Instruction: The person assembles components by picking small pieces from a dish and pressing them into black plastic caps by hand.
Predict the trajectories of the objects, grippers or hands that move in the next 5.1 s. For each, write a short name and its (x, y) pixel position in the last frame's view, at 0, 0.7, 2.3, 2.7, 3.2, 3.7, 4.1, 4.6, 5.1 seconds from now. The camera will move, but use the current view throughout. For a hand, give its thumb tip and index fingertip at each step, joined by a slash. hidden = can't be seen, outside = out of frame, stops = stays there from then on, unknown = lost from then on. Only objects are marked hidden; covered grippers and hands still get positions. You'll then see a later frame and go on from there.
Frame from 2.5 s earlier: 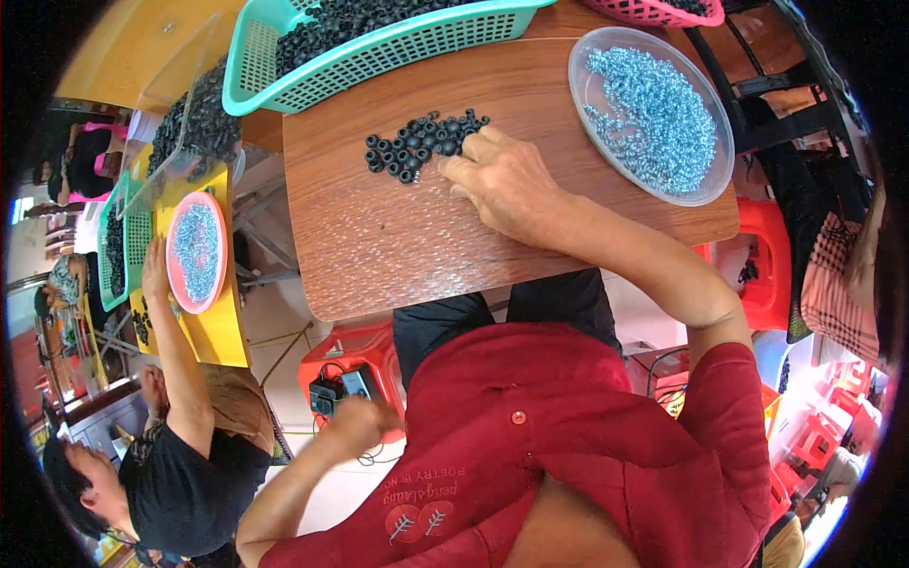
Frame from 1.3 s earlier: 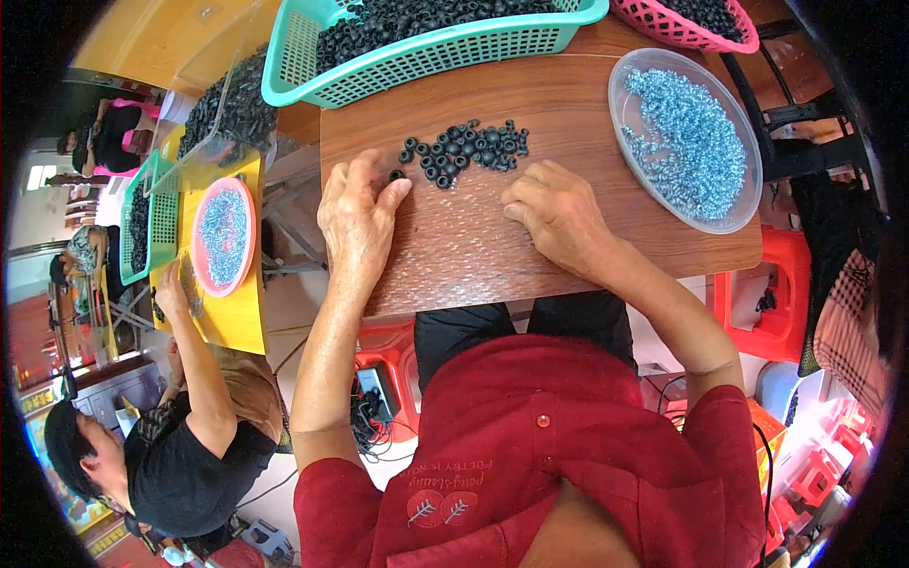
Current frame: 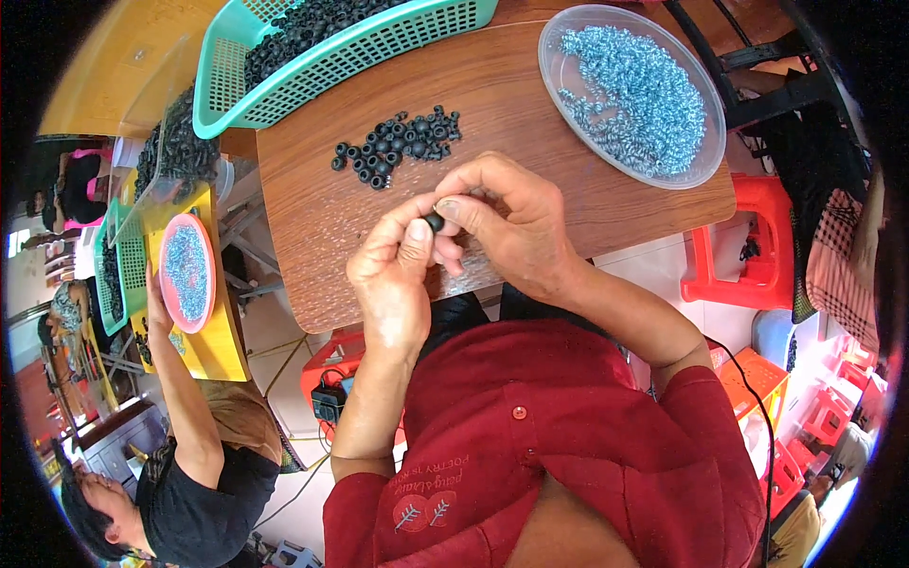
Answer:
black plastic cap: (433, 222) (444, 210) (454, 215) (451, 213) (451, 211) (443, 190) (445, 194) (454, 200) (463, 206)
small black plastic plunger: hidden hidden hidden hidden (462, 124) (460, 203) (461, 206) (475, 198) (476, 204)
left hand: (424, 222)/(433, 200) (433, 218)/(446, 198) (444, 222)/(452, 206) (446, 221)/(450, 205) (444, 221)/(446, 202) (446, 198)/(434, 181) (447, 205)/(435, 185) (452, 210)/(441, 186) (464, 220)/(454, 192)
right hand: (450, 213)/(453, 203) (473, 197)/(475, 186) (483, 141)/(475, 130) (473, 116)/(454, 105) (475, 133)/(474, 122) (475, 211)/(472, 199) (477, 217)/(479, 202) (486, 214)/(494, 195) (489, 214)/(488, 200)

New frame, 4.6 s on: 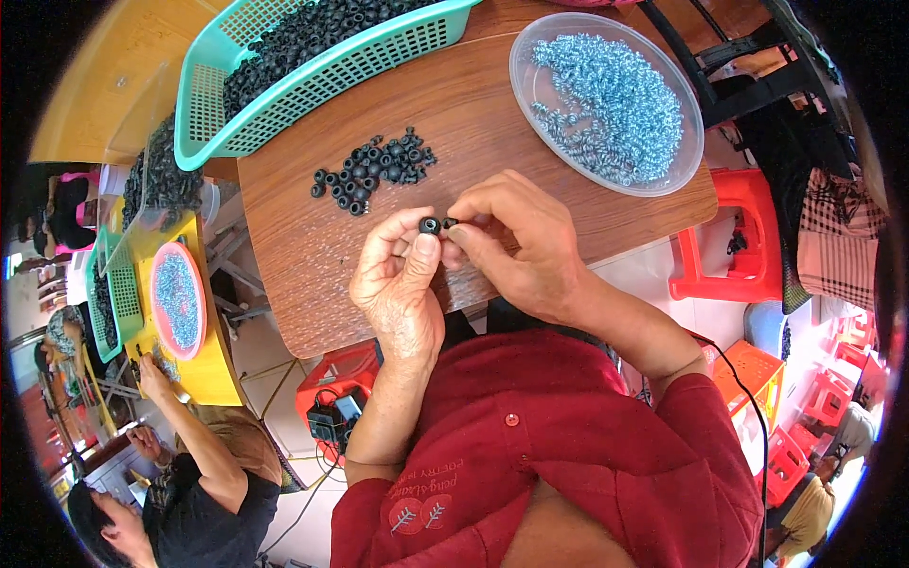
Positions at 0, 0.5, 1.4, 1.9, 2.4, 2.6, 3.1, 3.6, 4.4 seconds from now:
black plastic cap: (429, 226) (438, 232) (459, 256) (466, 266) (447, 266) (463, 228) hidden hidden hidden
black plastic cap: (318, 190) (318, 190) (318, 190) (318, 190) (318, 190) (318, 190) (318, 190) (314, 207) (411, 251)
left hand: (427, 236)/(416, 211) (439, 244)/(429, 217) (457, 263)/(452, 242) (468, 278)/(461, 255) (437, 272)/(407, 234) (384, 268)/(376, 249) (301, 211)/(294, 201) (314, 214)/(300, 212) (396, 258)/(403, 234)
right hand: (461, 238)/(467, 219) (464, 238)/(462, 224) (475, 261)/(463, 236) (476, 283)/(454, 263) (458, 280)/(441, 270) (472, 243)/(456, 230) outside (493, 1)/outside (439, 249)/(418, 235)

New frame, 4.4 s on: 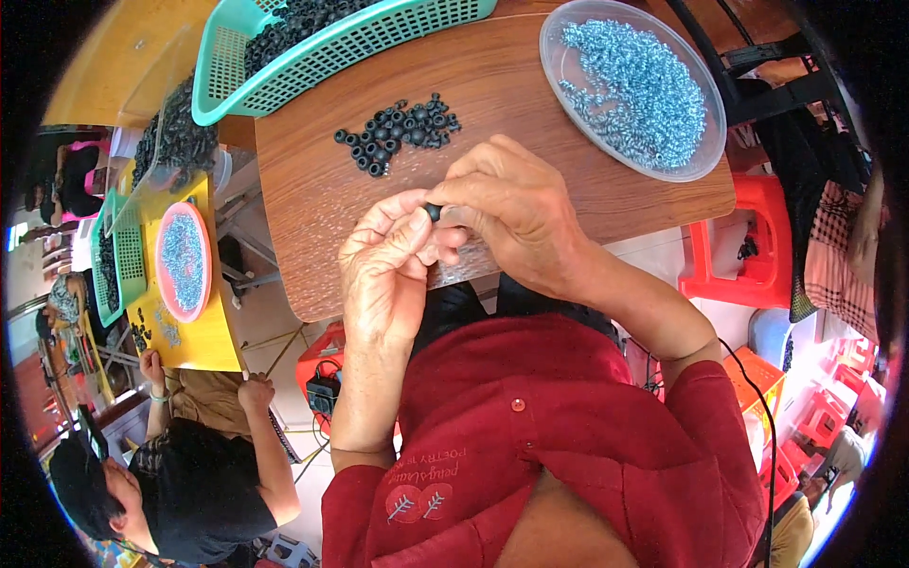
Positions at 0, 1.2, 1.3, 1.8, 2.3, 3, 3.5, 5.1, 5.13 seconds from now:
black plastic cap: (432, 212) (412, 235) (418, 229) (431, 225) (433, 221) (433, 222) (445, 211) (430, 222) (431, 222)
left hand: (416, 217)/(424, 195) (410, 239)/(412, 221) (414, 237)/(416, 217) (427, 231)/(426, 216) (431, 227)/(429, 211) (432, 227)/(428, 211) (443, 217)/(439, 194) (425, 229)/(424, 209) (425, 229)/(424, 209)
right hand: (461, 210)/(442, 193) (445, 165)/(443, 155) (476, 159)/(477, 149) (619, 84)/(614, 79) (597, 80)/(593, 76) (568, 72)/(561, 64) (508, 188)/(514, 180) (493, 142)/(481, 135) (494, 139)/(481, 133)

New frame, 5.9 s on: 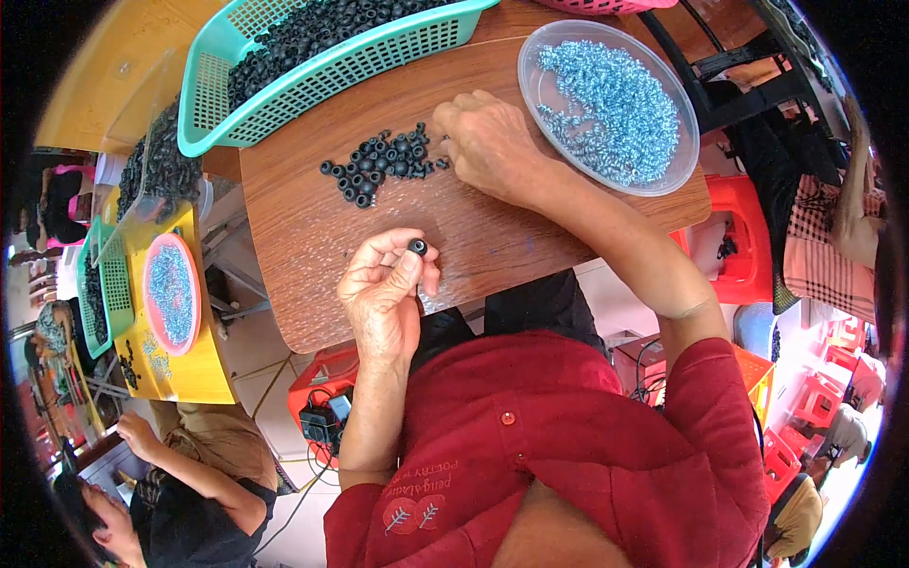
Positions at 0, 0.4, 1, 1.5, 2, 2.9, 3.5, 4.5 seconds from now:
black plastic cap: (418, 247) (429, 240) (445, 237) (451, 246) (463, 259) (463, 226) hidden hidden
black plastic cap: (327, 168) (327, 168) (327, 168) (327, 168) (327, 168) (327, 168) (330, 164) (404, 233)
left hand: (412, 254)/(412, 236) (423, 248)/(424, 230) (443, 248)/(438, 224) (451, 254)/(446, 232) (461, 264)/(456, 241) (398, 254)/(383, 234) (325, 173)/(329, 151) (391, 241)/(400, 216)
right hand: (450, 142)/(445, 135) (452, 208)/(444, 194) (466, 246)/(454, 233) (475, 249)/(468, 242) (477, 257)/(466, 230) (473, 230)/(449, 222) outside (428, 232)/(420, 221)

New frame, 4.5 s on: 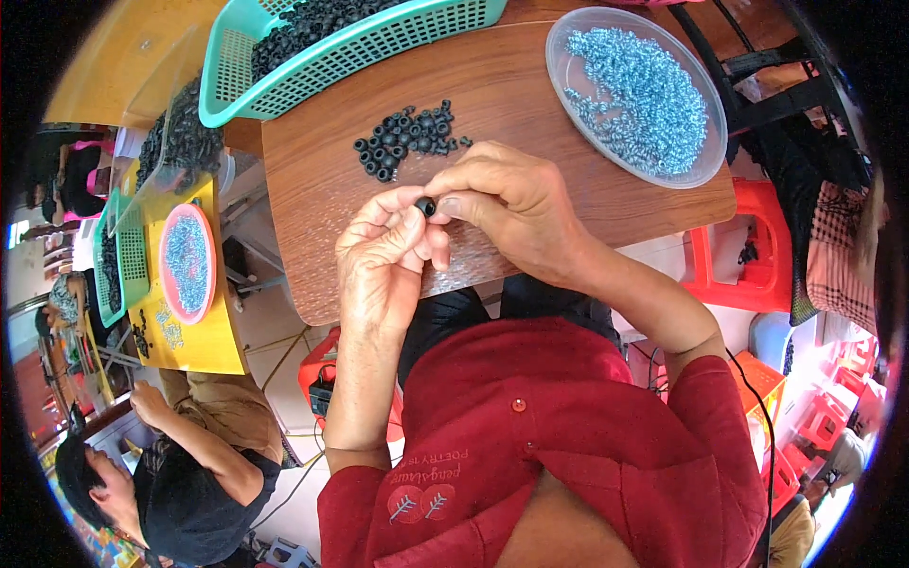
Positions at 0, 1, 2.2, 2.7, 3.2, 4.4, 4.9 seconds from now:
black plastic cap: (425, 207) (370, 243) (455, 228) (453, 218) (462, 199) (460, 204) (472, 210)
small black plastic plunger: (466, 142) (466, 142) (466, 142) (465, 140) (475, 211) (479, 216) (486, 211)
left hand: (411, 214)/(423, 190) (366, 247)/(370, 235) (453, 235)/(457, 214) (441, 223)/(453, 209) (456, 208)/(458, 190) (455, 213)/(455, 194) (467, 218)/(465, 196)
right hand: (450, 207)/(442, 196) (401, 183)/(412, 175) (468, 224)/(483, 230) (471, 148)/(471, 133) (489, 222)/(485, 210) (489, 231)/(492, 212) (494, 222)/(492, 214)

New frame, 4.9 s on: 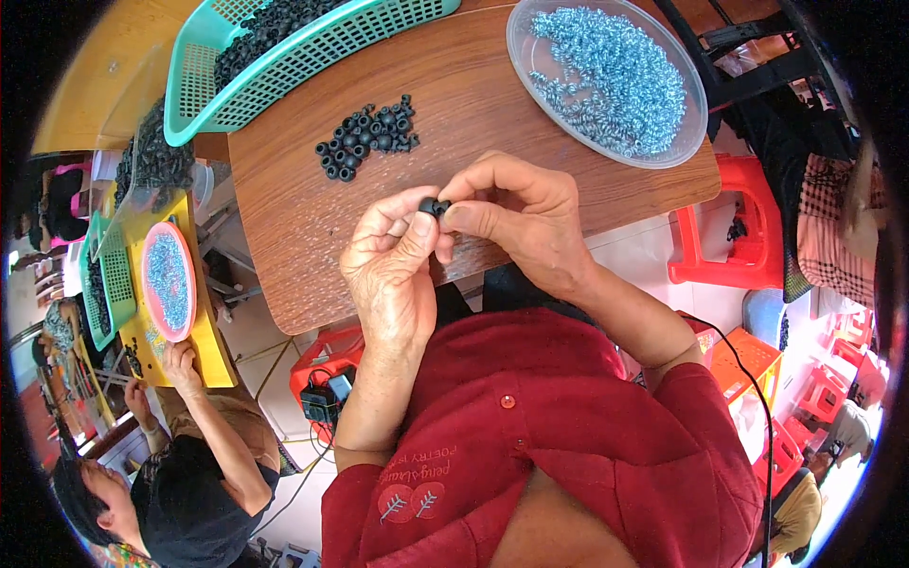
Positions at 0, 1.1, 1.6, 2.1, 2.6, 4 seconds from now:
black plastic cap: (429, 207) (453, 219) (452, 181) hidden hidden hidden
black plastic cap: (347, 173) (347, 173) (347, 173) (348, 182) (347, 190) (449, 189)
left hand: (425, 216)/(423, 193) (452, 224)/(447, 205) (391, 221)/(364, 198) (355, 203)/(341, 184) (347, 201)/(340, 191) (448, 193)/(448, 181)
right hand: (453, 217)/(450, 209) (459, 233)/(440, 209) (465, 191)/(440, 179) outside (511, 9)/outside (582, 49)/(575, 47)

